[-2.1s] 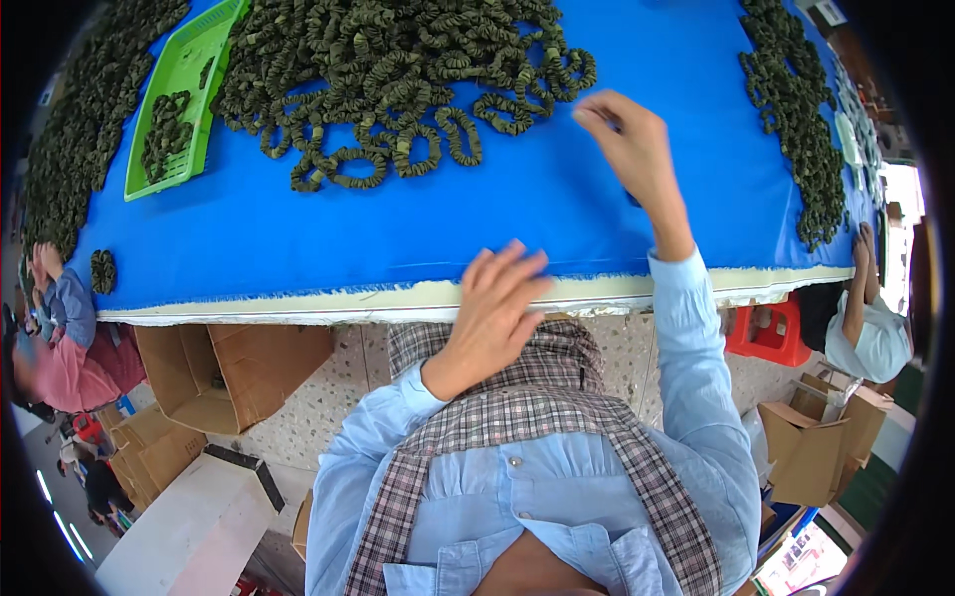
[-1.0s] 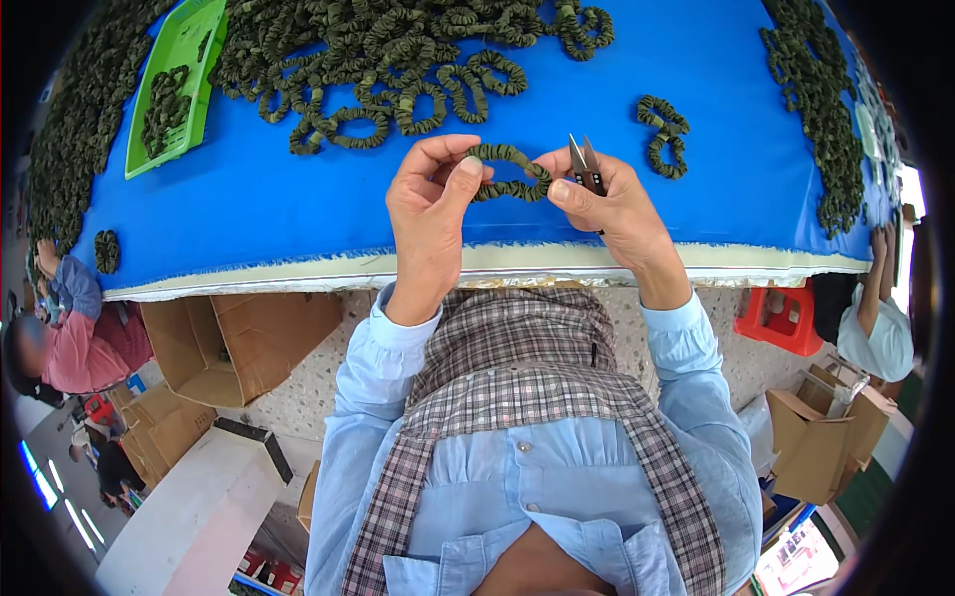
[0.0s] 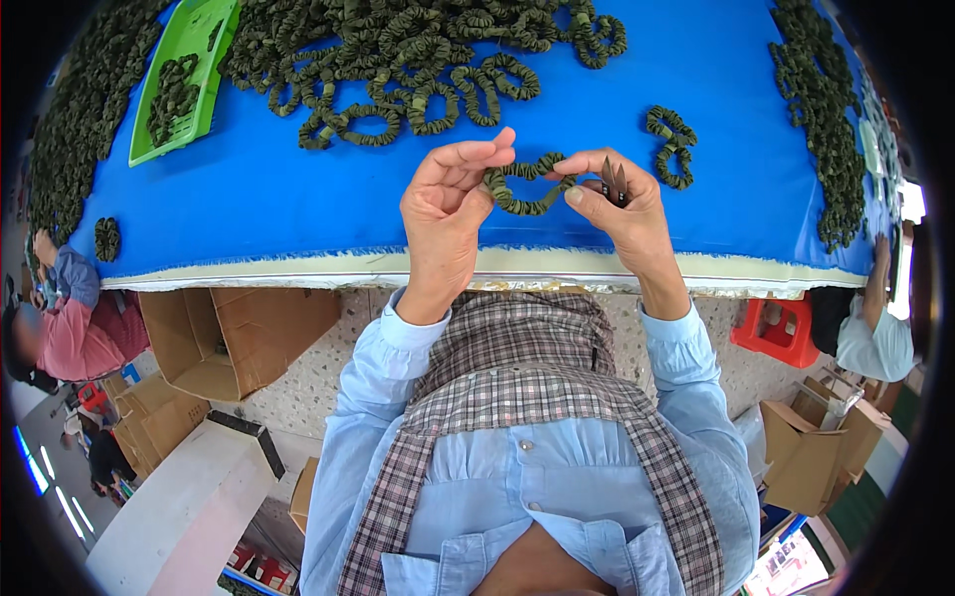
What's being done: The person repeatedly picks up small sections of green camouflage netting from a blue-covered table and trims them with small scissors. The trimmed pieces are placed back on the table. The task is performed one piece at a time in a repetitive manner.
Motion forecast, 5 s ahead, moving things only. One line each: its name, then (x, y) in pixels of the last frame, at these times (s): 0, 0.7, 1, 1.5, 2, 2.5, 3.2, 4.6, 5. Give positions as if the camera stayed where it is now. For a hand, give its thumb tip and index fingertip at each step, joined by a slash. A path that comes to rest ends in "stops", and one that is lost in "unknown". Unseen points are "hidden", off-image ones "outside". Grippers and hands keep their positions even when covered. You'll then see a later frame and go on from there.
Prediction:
small black thread snips: (613, 185) (610, 51) (634, 100) (591, 171) (589, 170) (593, 186) (600, 258) (588, 165) (550, 169)
green ruffled fabric loop: (528, 185) (629, 137) stops
green ruffled fabric loop: (588, 42) (591, 41) (580, 87) (544, 168) (542, 167) (549, 210) (553, 209) (551, 216) (541, 226)
left hand: (492, 188)/(489, 144) (490, 178)/(498, 158) (497, 158)/(502, 130) (543, 188)/(523, 152) (532, 174)/(518, 136) (525, 175)/(518, 169) (531, 204)/(509, 186) (518, 217)/(526, 214) (528, 230)/(517, 214)
right hand: (568, 191)/(562, 168) (598, 55)/(608, 47) (593, 104)/(591, 101) (555, 183)/(553, 179) (550, 181)/(550, 177) (552, 200)/(557, 201) (571, 210)/(585, 211) (574, 155)/(562, 198) (536, 166)/(528, 203)

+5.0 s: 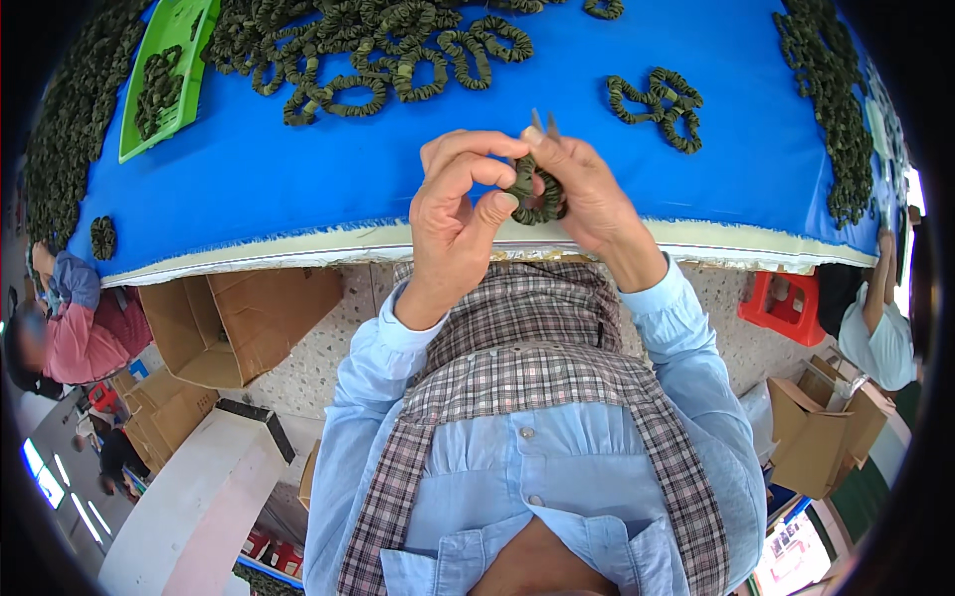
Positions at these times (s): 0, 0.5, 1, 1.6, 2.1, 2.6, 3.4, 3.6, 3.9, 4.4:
small black thread snips: (546, 131) (574, 171) (546, 172) (537, 170) (568, 166) (576, 146) (557, 191) (543, 165) (527, 169) (516, 168)
green ruffled fabric loop: (537, 189) (523, 197) (529, 200) (522, 195) (530, 204) (529, 211) (514, 166) (485, 160) (477, 158) (475, 158)
left hand: (523, 194)/(511, 178) (506, 169)/(509, 164) (510, 171)/(517, 166) (519, 176)/(510, 169) (509, 169)/(518, 166) (531, 188)/(532, 181) (505, 176)/(486, 164) (501, 173)/(465, 151) stops
right hand: (531, 128)/(524, 168) (555, 174)/(559, 135) (545, 186)/(549, 152) (544, 183)/(546, 156) (555, 180)/(558, 144) (547, 165)/(534, 143) (543, 179)/(541, 160) (532, 184)/(537, 141) (533, 183)/(537, 155) (524, 183)/(529, 151)

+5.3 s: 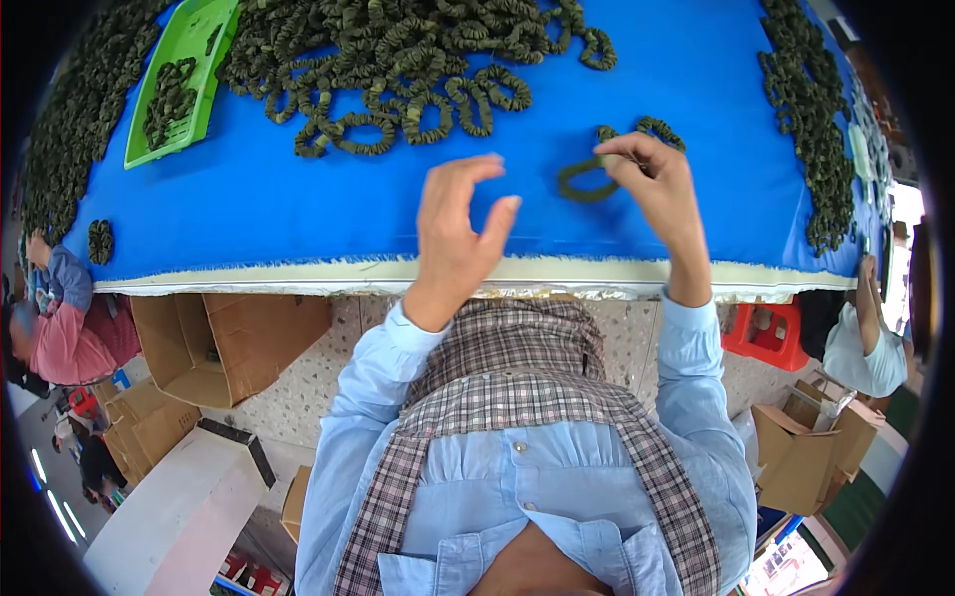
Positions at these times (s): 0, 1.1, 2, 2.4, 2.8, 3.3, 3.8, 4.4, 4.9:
small black thread snips: (634, 156) (507, 86) (548, 195) (530, 199) (525, 197) (623, 187) (591, 188) (628, 152) (453, 105)
green ruffled fabric loop: (589, 179) (613, 157) (613, 157) (613, 157) (613, 157) hidden hidden hidden hidden
green ruffled fabric loop: (469, 107) (476, 106) (498, 163) (505, 162) (502, 163) (505, 169) (513, 234) (592, 173) hidden
left hand: (510, 197)/(493, 170) (496, 171)/(494, 159) (501, 199)/(489, 187) (508, 200)/(498, 189) (506, 200)/(493, 190) (505, 203)/(493, 188) (468, 230)/(475, 213) (505, 279)/(515, 221) (430, 199)/(435, 187)
right hand: (610, 160)/(602, 151) (488, 98)/(512, 112) (549, 208)/(560, 179) (536, 214)/(543, 181) (537, 210)/(538, 184) (583, 180)/(567, 175) (560, 200)/(535, 195) (612, 159)/(609, 151) (446, 118)/(454, 109)

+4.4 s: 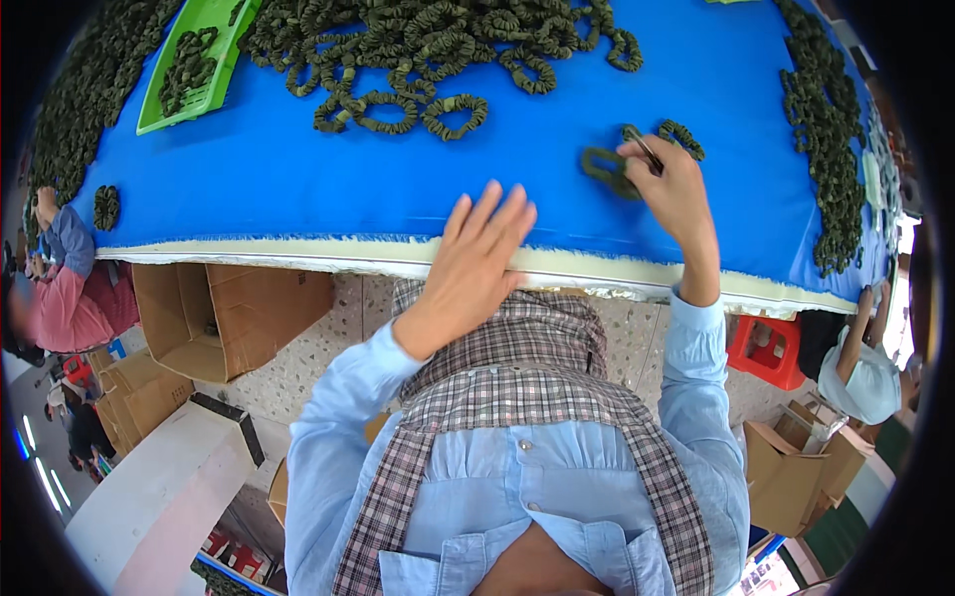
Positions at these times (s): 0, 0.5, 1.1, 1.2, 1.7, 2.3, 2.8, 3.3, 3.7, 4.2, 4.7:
small black thread snips: (648, 153) (476, 92) (564, 153) (579, 178) (582, 196) (561, 170) (643, 101) (629, 135) (588, 222) (588, 169) (569, 183)
green ruffled fabric loop: (455, 116) (453, 116) (496, 160) (502, 158) (528, 197) (523, 205) (586, 172) stops
green ruffled fabric loop: (624, 51) (624, 51) (624, 51) (624, 51) (624, 51) (624, 51) (624, 51) (578, 103) (516, 170) (503, 175) (476, 167)
left hand: (517, 270)/(531, 212) (447, 183)/(453, 171) (479, 174)/(469, 158) (486, 174)/(472, 157) (506, 177)/(489, 150) (498, 178)/(516, 185) (515, 337)/(546, 307) (525, 175)/(538, 167) (529, 197)/(522, 195) (523, 206)/(507, 189) (501, 196)/(463, 166)
right hand: (631, 159)/(628, 151) (468, 104)/(477, 96) (525, 155)/(534, 140) (537, 173)/(541, 151) (540, 193)/(540, 185) (538, 172)/(527, 189) (625, 113)/(630, 107) (611, 133)/(601, 112) (554, 220)/(541, 179) (536, 179)/(545, 154) (539, 180)/(551, 151)

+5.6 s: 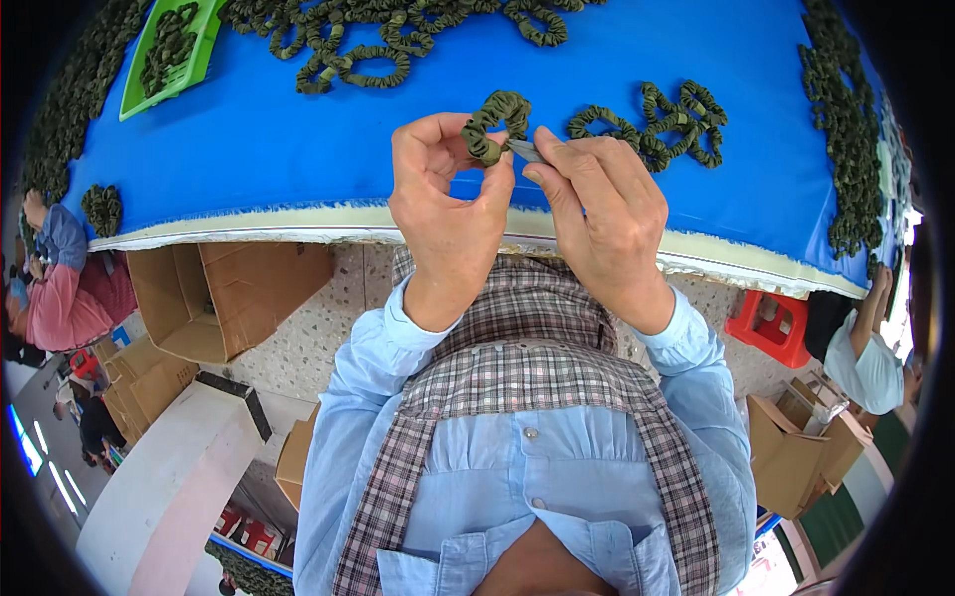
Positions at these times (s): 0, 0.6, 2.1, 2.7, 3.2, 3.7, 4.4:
small black thread snips: (531, 152) (529, 154) (546, 162) (547, 160) (524, 148) (564, 159) (686, 81)
green ruffled fabric loop: (497, 127) (499, 132) (482, 128) (479, 128) (486, 131) (487, 132) (660, 117)
left hand: (507, 151)/(460, 120) (505, 152)/(463, 123) (512, 158)/(466, 127) (508, 159)/(463, 127) (508, 158)/(466, 127) (511, 162)/(471, 124) (528, 138)/(498, 89)
right hand: (537, 172)/(549, 136) (538, 172)/(548, 143) (535, 180)/(553, 147) (530, 170)/(553, 140) (530, 166)/(544, 141) (541, 160)/(525, 129) (674, 76)/(658, 90)

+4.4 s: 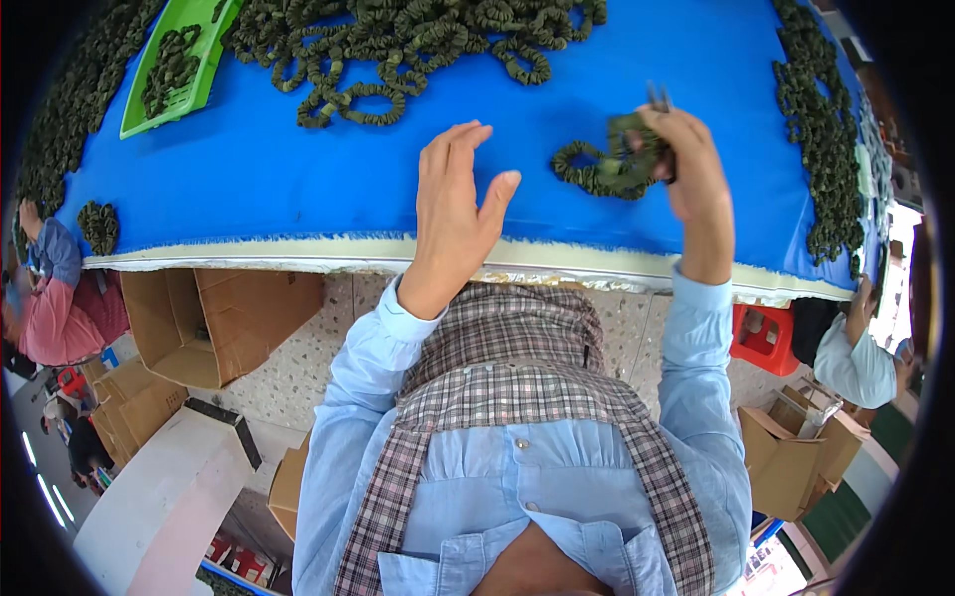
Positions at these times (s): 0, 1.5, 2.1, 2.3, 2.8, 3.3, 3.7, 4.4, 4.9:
small black thread snips: (660, 112) (558, 176) (538, 193) (538, 194) (532, 189) (590, 212) (575, 186) (587, 133) (509, 139)
green ruffled fabric loop: (634, 149) (661, 141) (661, 141) (661, 141) (661, 141) (661, 141) (661, 141) hidden hidden
green ruffled fabric loop: (522, 61) (533, 187) (536, 191) (536, 192) (533, 181) (527, 171) (520, 205) (590, 170) hidden
green ruffled fabric loop: (372, 104) (372, 104) (372, 104) (372, 104) (372, 104) (372, 104) (372, 104) (366, 106) (451, 162)
left hand: (513, 173)/(485, 128) (505, 189)/(493, 171) (505, 194)/(491, 178) (509, 196)/(489, 177) (512, 195)/(488, 174) (506, 192)/(486, 176) (498, 180)/(489, 166) (392, 138)/(383, 110) (460, 204)/(463, 187)
right hand: (647, 108)/(634, 122) (549, 193)/(554, 159) (552, 207)/(555, 183) (550, 206)/(555, 186) (546, 205)/(553, 180) (530, 228)/(547, 185) (543, 194)/(534, 179) (587, 136)/(596, 130) (477, 144)/(481, 133)

